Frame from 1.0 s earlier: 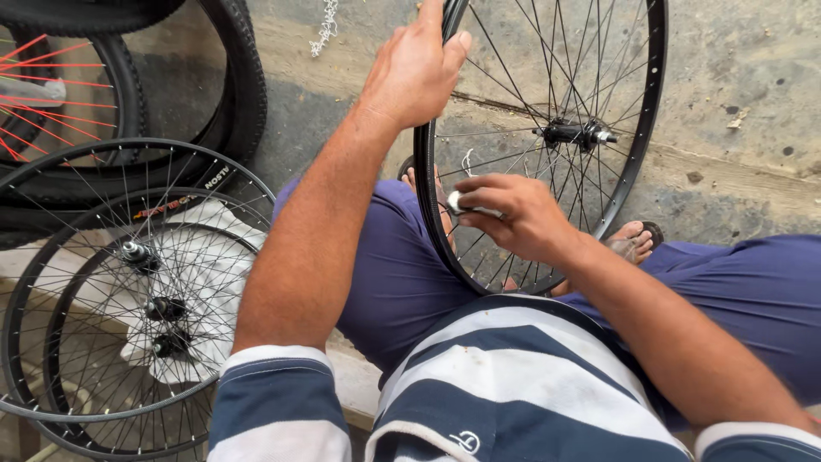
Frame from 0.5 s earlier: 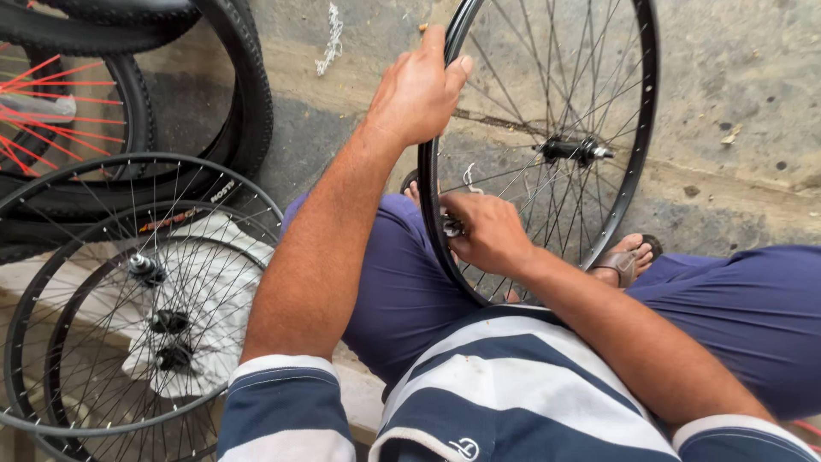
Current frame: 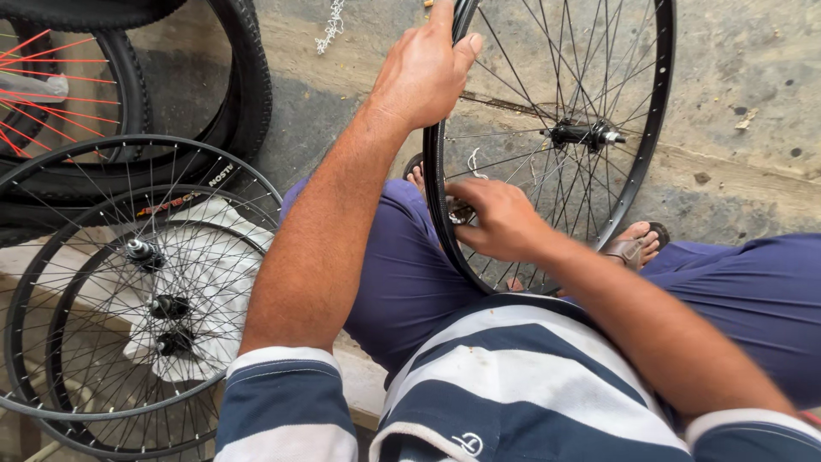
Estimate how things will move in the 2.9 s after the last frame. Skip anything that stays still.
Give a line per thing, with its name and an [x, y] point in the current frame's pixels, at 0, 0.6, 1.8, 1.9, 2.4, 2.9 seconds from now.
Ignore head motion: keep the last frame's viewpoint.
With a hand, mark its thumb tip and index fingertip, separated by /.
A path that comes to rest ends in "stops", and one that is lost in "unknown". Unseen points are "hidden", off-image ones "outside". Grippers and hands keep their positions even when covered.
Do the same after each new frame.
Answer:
left hand: [473, 39]/[449, 9] [479, 40]/[452, 14] [475, 41]/[451, 35] [474, 43]/[453, 42] [469, 47]/[444, 39] [470, 43]/[440, 35]
right hand: [461, 227]/[453, 190] [453, 233]/[445, 208] [466, 225]/[470, 213] [458, 231]/[466, 199] [455, 234]/[454, 203] [464, 222]/[444, 192]

